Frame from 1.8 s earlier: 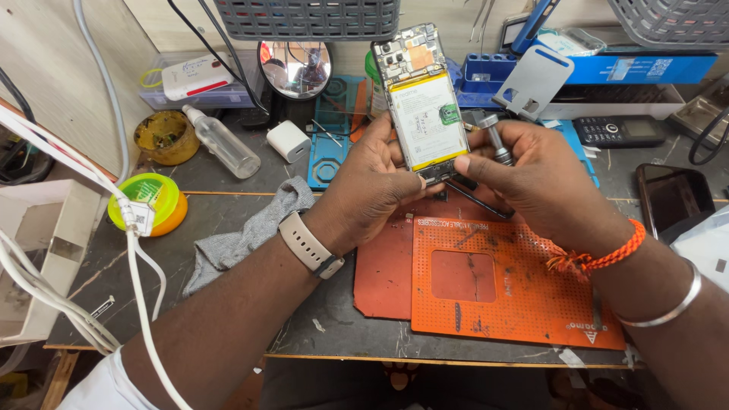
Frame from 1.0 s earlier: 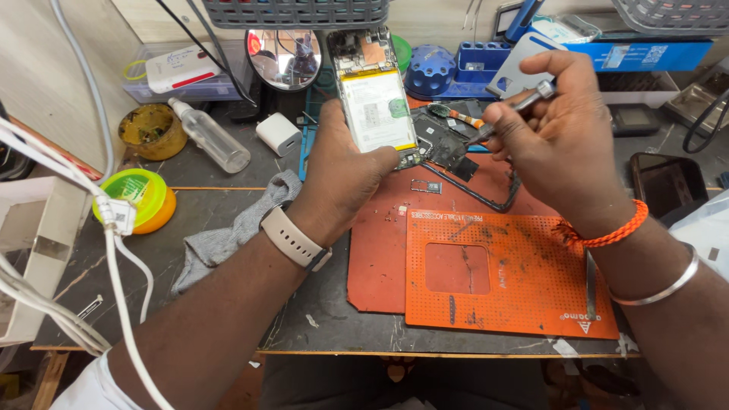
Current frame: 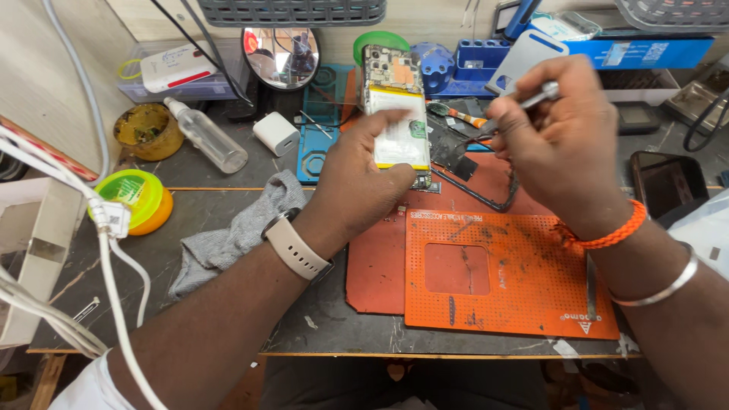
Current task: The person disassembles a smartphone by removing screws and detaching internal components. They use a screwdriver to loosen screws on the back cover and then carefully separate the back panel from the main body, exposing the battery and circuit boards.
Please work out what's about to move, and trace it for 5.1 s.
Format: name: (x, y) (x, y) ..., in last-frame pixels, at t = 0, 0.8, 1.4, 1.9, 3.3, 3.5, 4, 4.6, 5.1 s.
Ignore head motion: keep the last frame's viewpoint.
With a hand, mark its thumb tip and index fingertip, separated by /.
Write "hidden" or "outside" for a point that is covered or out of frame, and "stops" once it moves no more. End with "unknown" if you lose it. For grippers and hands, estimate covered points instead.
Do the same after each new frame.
opened smartphone body with exposed battery: (398, 118) (410, 118) (411, 116) (426, 123) (409, 137) (417, 155) (416, 164) (441, 179) (440, 188)
silver precision screwdriver: (513, 113) (498, 119) (500, 131) (494, 144) (528, 128) (507, 136) (475, 149) (521, 132) (489, 156)
black and blue phone back frame: (461, 162) (461, 162) (461, 162) (478, 169) (446, 101) (427, 122) (420, 141) (452, 154) (450, 160)
left hand: (408, 169)/(413, 113) (430, 165)/(428, 162) (417, 165)/(415, 166) (410, 180)/(388, 74) (405, 158)/(392, 114) (412, 142)/(401, 117) (396, 131)/(400, 122) (425, 146)/(441, 126) (426, 152)/(440, 135)
right hand: (497, 99)/(524, 90) (510, 102)/(525, 82) (473, 142)/(491, 124) (496, 156)/(506, 150) (483, 123)/(486, 124) (465, 141)/(464, 138) (452, 149)/(451, 169) (468, 140)/(480, 118) (454, 170)/(448, 143)

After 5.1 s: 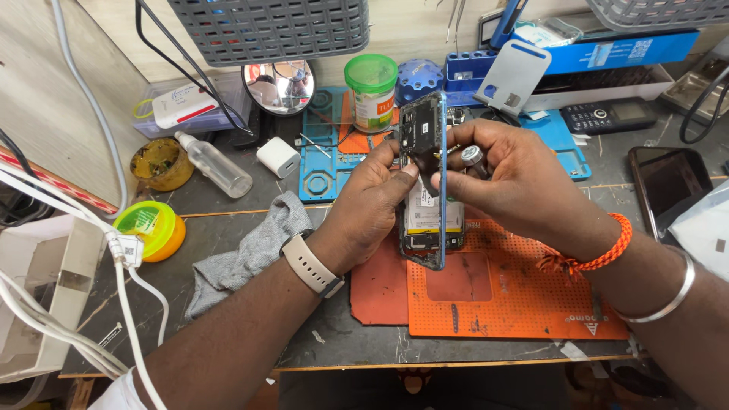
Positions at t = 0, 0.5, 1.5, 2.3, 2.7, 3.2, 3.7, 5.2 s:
opened smartphone body with exposed battery: (433, 199) (428, 202) (447, 182) (444, 186) (449, 186) (464, 189) (457, 187) (431, 172)
silver precision screwdriver: (475, 166) (461, 177) (514, 131) (489, 156) (492, 154) (512, 145) (510, 144) (499, 193)
black and blue phone back frame: (426, 178) (425, 183) (395, 185) (392, 196) (402, 205) (436, 217) (426, 210) (386, 194)
left hand: (416, 166)/(429, 148) (416, 167)/(430, 150) (429, 177)/(439, 173) (439, 176)/(431, 182) (447, 185)/(443, 176) (459, 201)/(455, 174) (456, 183)/(454, 173) (426, 171)/(419, 189)
right hand: (443, 182)/(436, 156) (427, 205)/(421, 170) (451, 144)/(493, 89) (443, 165)/(451, 151) (441, 164)/(448, 159) (452, 172)/(462, 143) (454, 171)/(458, 148) (449, 250)/(457, 167)

